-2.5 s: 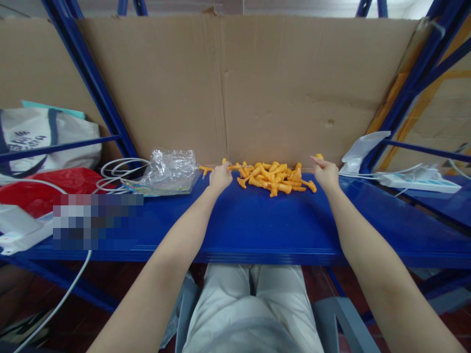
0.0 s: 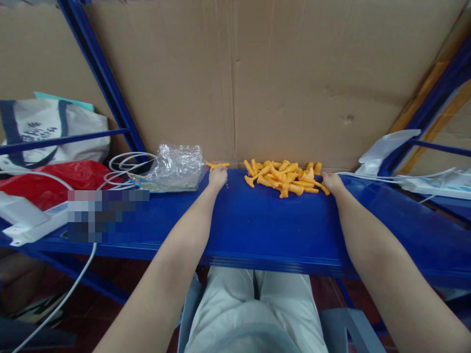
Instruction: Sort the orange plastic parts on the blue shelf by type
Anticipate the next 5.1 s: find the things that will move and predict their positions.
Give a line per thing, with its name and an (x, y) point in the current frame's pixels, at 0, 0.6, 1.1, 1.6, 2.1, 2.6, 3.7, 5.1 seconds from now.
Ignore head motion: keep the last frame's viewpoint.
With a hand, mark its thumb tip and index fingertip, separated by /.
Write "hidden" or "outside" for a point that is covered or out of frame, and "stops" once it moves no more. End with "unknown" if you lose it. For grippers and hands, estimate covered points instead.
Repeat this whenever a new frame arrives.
left hand: (222, 172)/(227, 170) (227, 178)/(226, 173) (222, 173)/(220, 163) (223, 171)/(221, 167) (223, 171)/(221, 169) (221, 171)/(221, 168) (256, 185)/(254, 186) (257, 168)/(262, 162)
right hand: (322, 173)/(317, 176) (320, 176)/(316, 180) (319, 176)/(315, 181) (317, 176)/(314, 181) (319, 176)/(316, 181) (319, 177)/(316, 182) (292, 160)/(288, 164) (278, 165)/(277, 157)

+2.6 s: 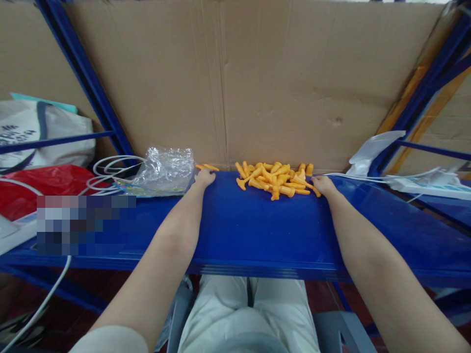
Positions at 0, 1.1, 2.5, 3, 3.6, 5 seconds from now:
left hand: (213, 174)/(213, 171) (248, 188)/(246, 188) (248, 170)/(254, 164) (250, 171)/(255, 166) (249, 172)/(254, 169) (246, 172)/(253, 167)
right hand: (311, 178)/(308, 183) (283, 162)/(280, 166) (268, 167)/(268, 159) (270, 166)/(269, 161) (268, 167)/(268, 162) (267, 174)/(263, 160)

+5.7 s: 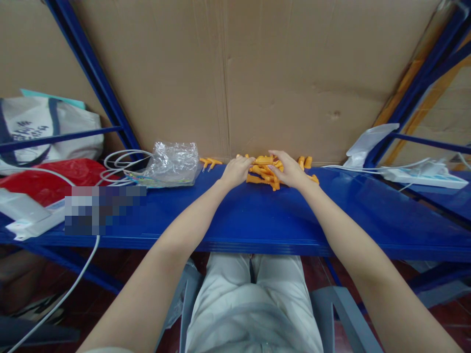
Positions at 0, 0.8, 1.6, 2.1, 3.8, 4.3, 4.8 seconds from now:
orange plastic sleeve cap: (266, 160) (267, 160) (277, 155) (294, 143) hidden (316, 162) (316, 162)
orange T-handle corkscrew: (245, 157) (246, 157) (247, 157) (247, 157) (246, 158) (234, 156) (224, 152)
left hand: (249, 165)/(254, 161) (248, 165)/(253, 162) (247, 164)/(251, 160) (248, 165)/(251, 161) (249, 166)/(252, 161) (244, 162)/(250, 159) (228, 159)/(235, 156)
right hand: (268, 165)/(264, 152) (271, 164)/(265, 153) (282, 162)/(278, 158) (292, 153)/(284, 147) unknown

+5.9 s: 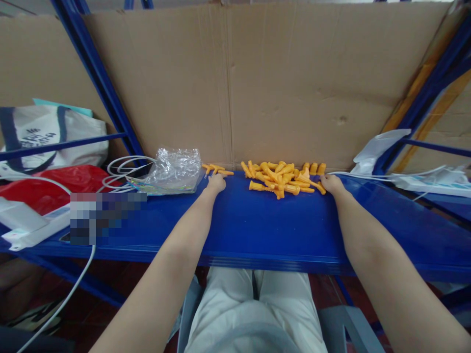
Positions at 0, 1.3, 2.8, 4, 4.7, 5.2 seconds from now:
orange capped T-handle corkscrew: hidden hidden (235, 158) (263, 157) (261, 160) (260, 162)
left hand: (222, 180)/(228, 175) (225, 172)/(230, 170) (226, 158)/(228, 159) (254, 160)/(244, 140) (249, 164)/(243, 146) (247, 167)/(241, 149)
right hand: (320, 175)/(319, 179) (326, 169)/(322, 172) (301, 170)/(300, 178) (279, 147)/(276, 159) (270, 158)/(273, 159) (275, 169)/(268, 159)

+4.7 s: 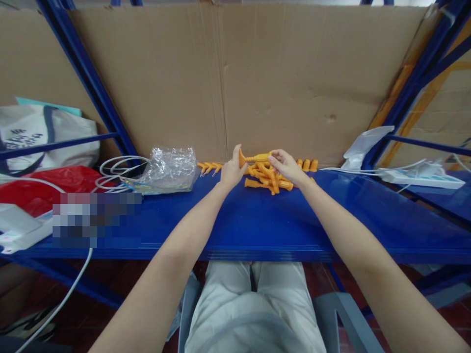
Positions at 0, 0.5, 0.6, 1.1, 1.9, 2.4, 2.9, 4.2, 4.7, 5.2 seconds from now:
left hand: (244, 163)/(238, 145) (242, 165)/(236, 147) (243, 166)/(236, 149) (243, 168)/(236, 152) stops
right hand: (264, 155)/(267, 157) (269, 166)/(262, 157) (267, 168)/(262, 158) (266, 168)/(262, 161) (264, 164)/(260, 160) (267, 169)/(259, 160) (263, 163)/(262, 158) (264, 167)/(260, 161) stops

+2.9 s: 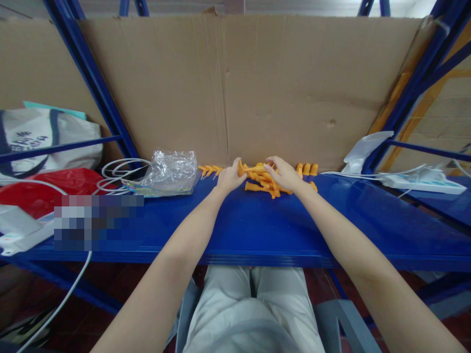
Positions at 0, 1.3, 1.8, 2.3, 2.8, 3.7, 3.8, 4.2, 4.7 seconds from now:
left hand: (244, 172)/(238, 159) (243, 173)/(238, 159) (243, 173)/(238, 159) (243, 173)/(238, 158) (243, 173)/(238, 158) (247, 178)/(246, 171) (248, 179)/(246, 173) (247, 179)/(247, 175) (248, 179)/(249, 176)

